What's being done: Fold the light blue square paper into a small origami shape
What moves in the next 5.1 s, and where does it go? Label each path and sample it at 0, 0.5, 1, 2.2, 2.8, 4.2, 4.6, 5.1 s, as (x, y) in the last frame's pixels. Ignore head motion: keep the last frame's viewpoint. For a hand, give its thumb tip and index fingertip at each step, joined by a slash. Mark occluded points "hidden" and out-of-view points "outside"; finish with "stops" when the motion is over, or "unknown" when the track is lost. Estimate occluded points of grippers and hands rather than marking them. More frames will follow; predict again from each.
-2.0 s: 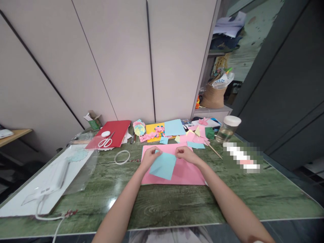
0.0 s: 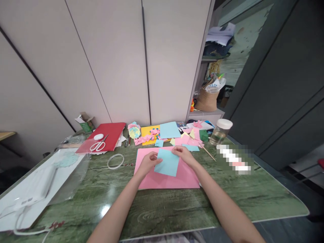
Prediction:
light blue paper sheet: (167, 163) (160, 156) (166, 180) (160, 178) (159, 177) (161, 177) (167, 170) (166, 169)
left hand: (163, 160)/(160, 158) (155, 153)/(153, 148) (163, 170)/(162, 164) (162, 162)/(164, 163) (162, 161)/(163, 162) (163, 160)/(164, 161) (163, 163)/(161, 160) (162, 158)/(158, 164)
right hand: (173, 152)/(173, 154) (175, 150)/(175, 152) (166, 158)/(160, 163) (166, 161)/(164, 159) (165, 161)/(164, 160) (166, 160)/(166, 159) (171, 151)/(172, 154) (173, 150)/(173, 154)

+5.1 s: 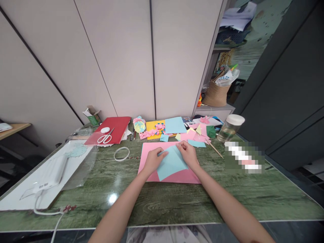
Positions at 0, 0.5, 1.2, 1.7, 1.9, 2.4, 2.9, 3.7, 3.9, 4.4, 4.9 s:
light blue paper sheet: (172, 163) (171, 159) (170, 152) (171, 153) (171, 152) (171, 152) (169, 149) (169, 149) stops
left hand: (167, 152)/(163, 157) (165, 151)/(162, 157) (161, 149)/(155, 144) (167, 153)/(166, 145) (166, 152)/(164, 144) (167, 152)/(164, 143) (163, 150)/(162, 144) (165, 154)/(165, 143) stops
right hand: (178, 144)/(179, 148) (179, 143)/(178, 147) (182, 141)/(185, 147) (183, 141)/(186, 147) (184, 141)/(189, 148) (185, 140)/(188, 148) (184, 140)/(186, 148) (181, 145)/(178, 145) (182, 152)/(177, 147) (180, 153)/(176, 148) (179, 150)/(177, 144)

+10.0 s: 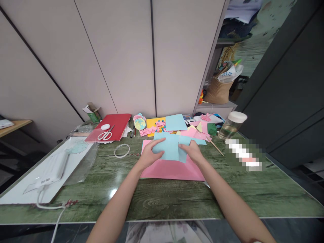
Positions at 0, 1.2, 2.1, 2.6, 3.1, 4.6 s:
light blue paper sheet: (168, 146) (165, 144) (163, 142) (162, 140) (161, 137) (159, 135)
left hand: (163, 151)/(165, 139) (161, 150)/(161, 137) (161, 148)/(159, 135) (160, 146)/(160, 140) (161, 147)/(159, 136) (160, 147)/(157, 135)

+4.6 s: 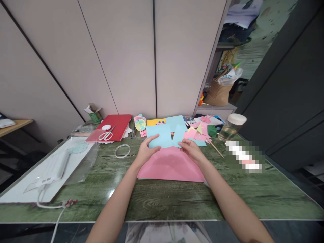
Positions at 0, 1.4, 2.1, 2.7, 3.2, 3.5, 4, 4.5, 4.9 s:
narrow light blue paper strip: (179, 136) (191, 139) (197, 136) stops
left hand: (160, 147)/(158, 135) (154, 143)/(155, 137) stops
right hand: (180, 144)/(183, 146) (196, 140)/(195, 138) (186, 149)/(183, 148) (169, 198)/(168, 196) (175, 188)/(172, 189) (170, 202)/(168, 198) (174, 197)/(173, 198) stops

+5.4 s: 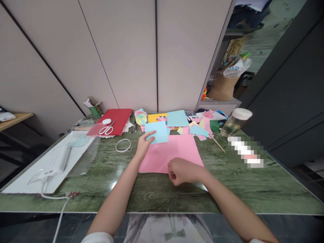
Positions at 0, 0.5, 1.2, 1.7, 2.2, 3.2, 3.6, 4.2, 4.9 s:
light blue paper sheet: (157, 133) (156, 133) (157, 133) (157, 133) (158, 134) (158, 134) (158, 134) (158, 134) (164, 138)
left hand: (154, 138)/(156, 132) (154, 138)/(155, 132) (155, 138)/(156, 132) (155, 138)/(157, 133) (155, 139)/(157, 133) (155, 139)/(158, 133) (155, 139)/(158, 133) (155, 138)/(157, 133) (161, 142)/(163, 137)
right hand: (177, 180)/(176, 181) (174, 187)/(172, 190) (172, 190)/(171, 188) (189, 152)/(187, 154) (172, 183)/(173, 185) (175, 184)/(174, 186) (172, 187)/(171, 187) (194, 159)/(193, 160) (195, 134)/(195, 129)

